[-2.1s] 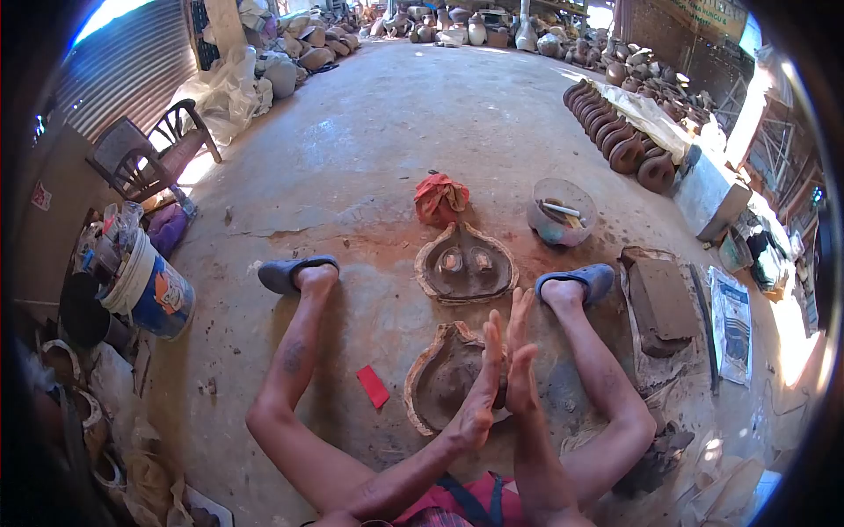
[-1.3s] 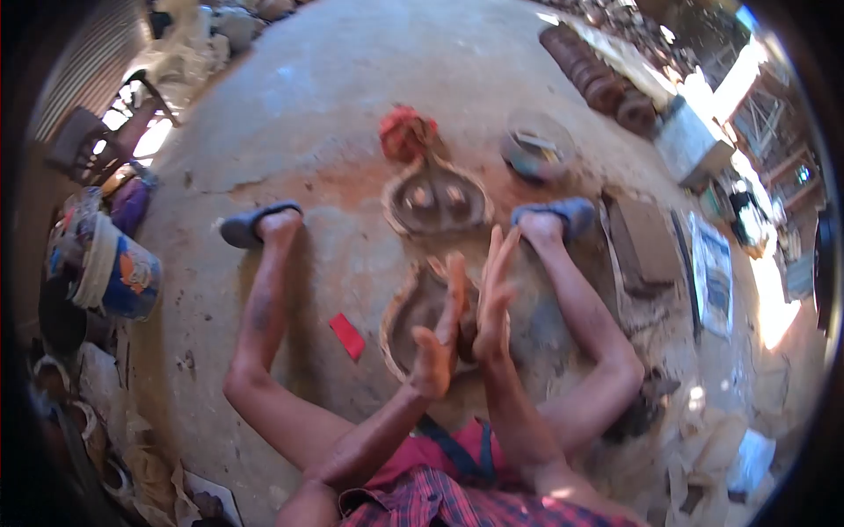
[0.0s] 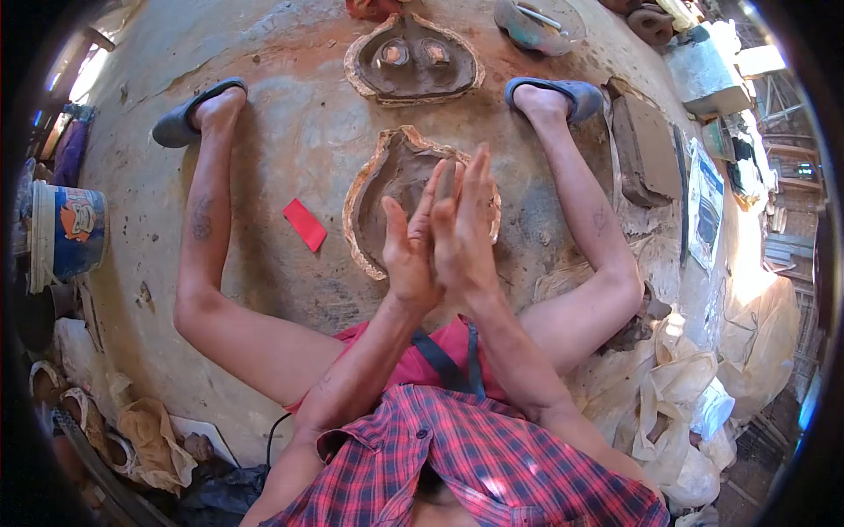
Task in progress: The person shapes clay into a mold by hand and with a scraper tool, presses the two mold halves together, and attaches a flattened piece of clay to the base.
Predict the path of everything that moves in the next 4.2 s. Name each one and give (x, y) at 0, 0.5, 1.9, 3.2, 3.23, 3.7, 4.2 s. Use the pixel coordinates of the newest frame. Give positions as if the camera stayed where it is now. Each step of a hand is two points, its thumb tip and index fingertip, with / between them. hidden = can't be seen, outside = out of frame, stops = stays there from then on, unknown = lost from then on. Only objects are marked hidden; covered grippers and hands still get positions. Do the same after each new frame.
rolled clay coil: (444, 204) (418, 223) (466, 229) (476, 210) (476, 210) (473, 200) (470, 188)
left hand: (382, 196)/(442, 160) (380, 185)/(404, 157) (467, 217)/(462, 176) (470, 194)/(462, 163) (469, 193)/(461, 163) (466, 191)/(456, 165) (463, 185)/(449, 163)
right hand: (451, 194)/(495, 148) (535, 228)/(530, 151) (460, 256)/(473, 254) (470, 223)/(493, 222) (472, 221)/(495, 218) (473, 216)/(493, 220) (475, 203)/(495, 210)

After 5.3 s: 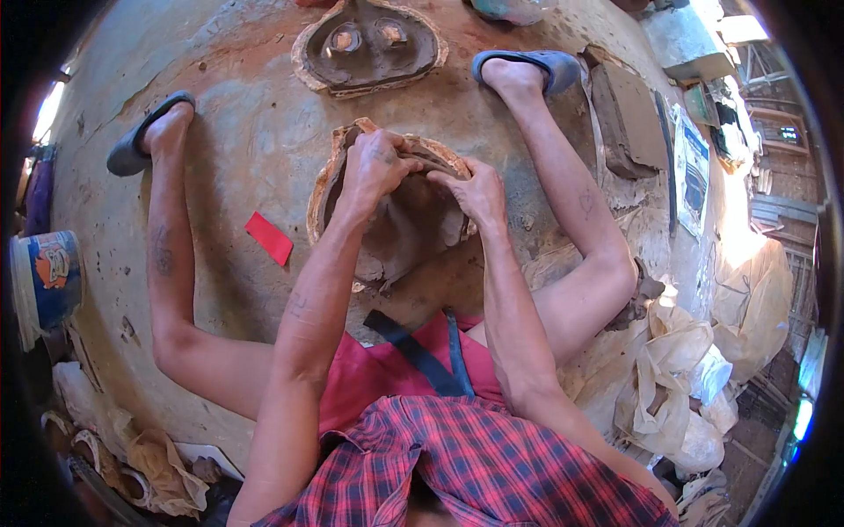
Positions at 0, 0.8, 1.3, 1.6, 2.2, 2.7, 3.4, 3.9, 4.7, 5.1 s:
rolled clay coil: (425, 163) (410, 155) (396, 151) (390, 148) hidden hidden hidden hidden hidden hidden
left hand: (418, 167)/(404, 152) (406, 158)/(391, 148) (388, 158)/(380, 152) (380, 157)/(373, 152) (295, 178)/(286, 166) (309, 196)/(314, 193) (315, 192)/(317, 194) (317, 192)/(318, 196) (306, 192)/(313, 201) (306, 191)/(313, 202)
right hand: (432, 175)/(453, 168) (412, 163)/(433, 154) (399, 161)/(416, 143) (391, 159)/(411, 143) (371, 162)/(400, 140) (355, 158)/(393, 140) (353, 144)/(397, 130) (351, 144)/(396, 128) (383, 161)/(429, 145) (399, 160)/(441, 150)

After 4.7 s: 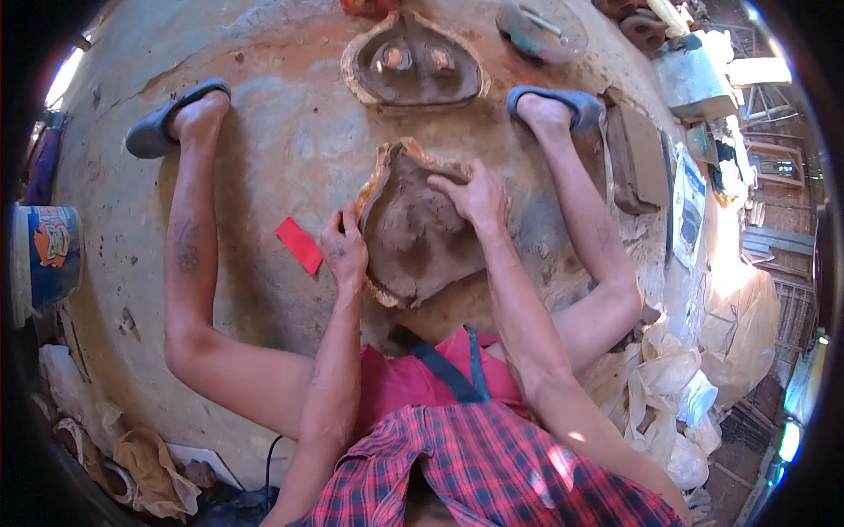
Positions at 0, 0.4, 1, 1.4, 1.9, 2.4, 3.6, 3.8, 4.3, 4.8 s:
left hand: (349, 203)/(351, 213) (349, 203)/(351, 214) (348, 205)/(350, 213) (349, 204)/(349, 214) (348, 208)/(353, 217) (348, 207)/(353, 218) (355, 182)/(356, 178) (356, 186)/(356, 181) (351, 198)/(350, 192) (351, 198)/(350, 191)
right hand: (427, 182)/(467, 172) (442, 183)/(477, 178) (467, 196)/(497, 207) (474, 205)/(502, 219) (480, 217)/(502, 234) (484, 232)/(503, 244) (510, 251)/(471, 219) (498, 285)/(473, 237) (470, 317)/(477, 259) (453, 319)/(460, 259)

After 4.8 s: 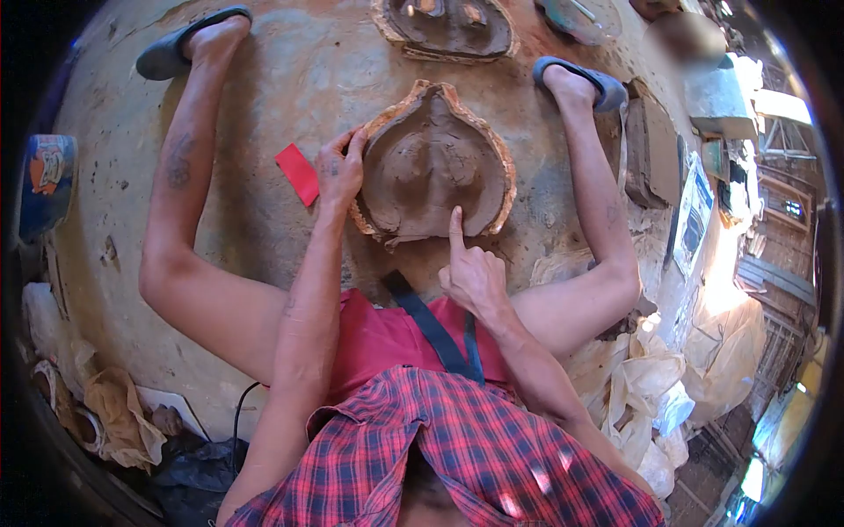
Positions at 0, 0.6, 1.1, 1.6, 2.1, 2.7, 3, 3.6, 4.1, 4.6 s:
clay-lined plaster mold half: (433, 169) (425, 168) (425, 167) (418, 176) (427, 159) (425, 150) (431, 149) stops
red plastic scraper: (298, 174) (298, 174) (290, 167) (356, 120) (347, 150) (408, 223) (421, 242) (539, 196) (509, 198) (710, 333)
thin strip of clay: hidden hidden hidden hidden (363, 195) (359, 230) (382, 233) (389, 278) (473, 250) hidden
left hand: (361, 130)/(361, 125) (368, 121)/(367, 118) (240, 192)/(238, 186) (354, 193)/(367, 184) (433, 228)/(406, 225) (446, 229)/(429, 217) (446, 243)/(430, 226) (402, 301)/(403, 264) (471, 265)/(466, 230) (612, 236)/(631, 202)
right hand: (450, 272)/(466, 209) (415, 247)/(418, 210) (292, 171)/(301, 158) (346, 118)/(348, 108) (355, 153)/(359, 144) (415, 222)/(419, 214) (442, 245)/(447, 237) (541, 197)/(537, 205) (510, 213)/(502, 211) (702, 334)/(693, 332)

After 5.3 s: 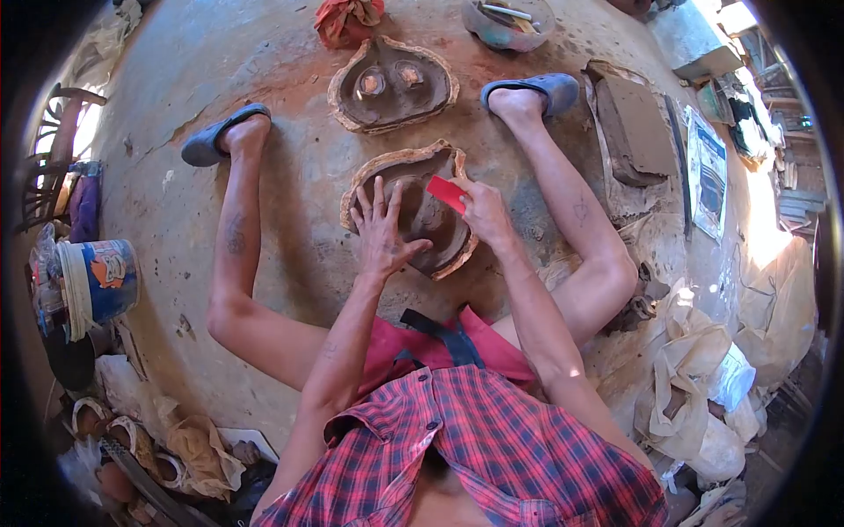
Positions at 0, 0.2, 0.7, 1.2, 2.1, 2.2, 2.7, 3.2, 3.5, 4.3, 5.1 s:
clay-lined plaster mold half: (413, 209) (413, 209) (413, 209) (413, 209) (410, 209) (410, 210) (408, 208) (408, 208) (408, 208) (430, 218) (426, 218)
red plastic scraper: (447, 194) (445, 191) (444, 202) (439, 253) (417, 183) (415, 187) (410, 181) (491, 212) (491, 212) hidden hidden
small lump of clay: hidden hidden hidden (418, 243) (394, 197) (391, 191) (377, 164) (396, 222) (441, 215) (487, 213) hidden
left hand: (427, 243)/(399, 183) (433, 244)/(405, 180) (434, 240)/(409, 178) (419, 239)/(431, 200) (383, 214)/(366, 180) (382, 214)/(365, 179) (376, 187)/(372, 161) (376, 228)/(383, 228) (374, 219)/(370, 212) (379, 263)/(380, 270) (373, 252)/(378, 248)
right hand: (463, 197)/(452, 180) (459, 193)/(450, 178) (454, 208)/(447, 192) (444, 241)/(436, 230) (427, 185)/(423, 180) (422, 190)/(419, 185) (429, 177)/(429, 172) (431, 229)/(437, 196) (444, 234)/(447, 207) (484, 220)/(500, 203) (419, 179)/(410, 153)

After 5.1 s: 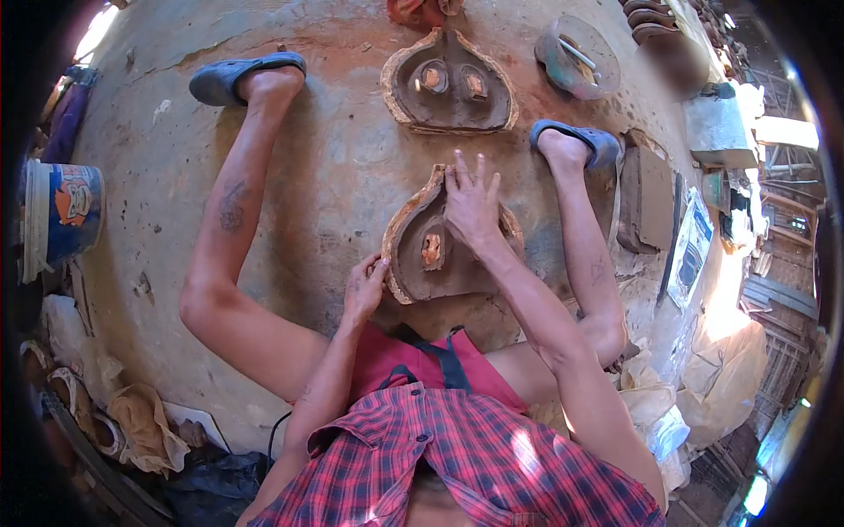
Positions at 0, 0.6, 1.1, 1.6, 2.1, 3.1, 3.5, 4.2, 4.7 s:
left hand: (386, 260)/(388, 254) (386, 259)/(384, 255) (385, 260)/(387, 257) (386, 260)/(385, 254) (387, 259)/(386, 253) (387, 255)/(387, 250) (386, 255)/(383, 247) (380, 255)/(379, 249) (346, 247)/(379, 196)
right hand: (453, 197)/(451, 166) (451, 198)/(453, 167) (437, 183)/(444, 177) (455, 165)/(460, 162) (454, 196)/(453, 169) (452, 200)/(454, 166) (456, 191)/(461, 160) (452, 203)/(456, 176) (364, 286)/(380, 202)

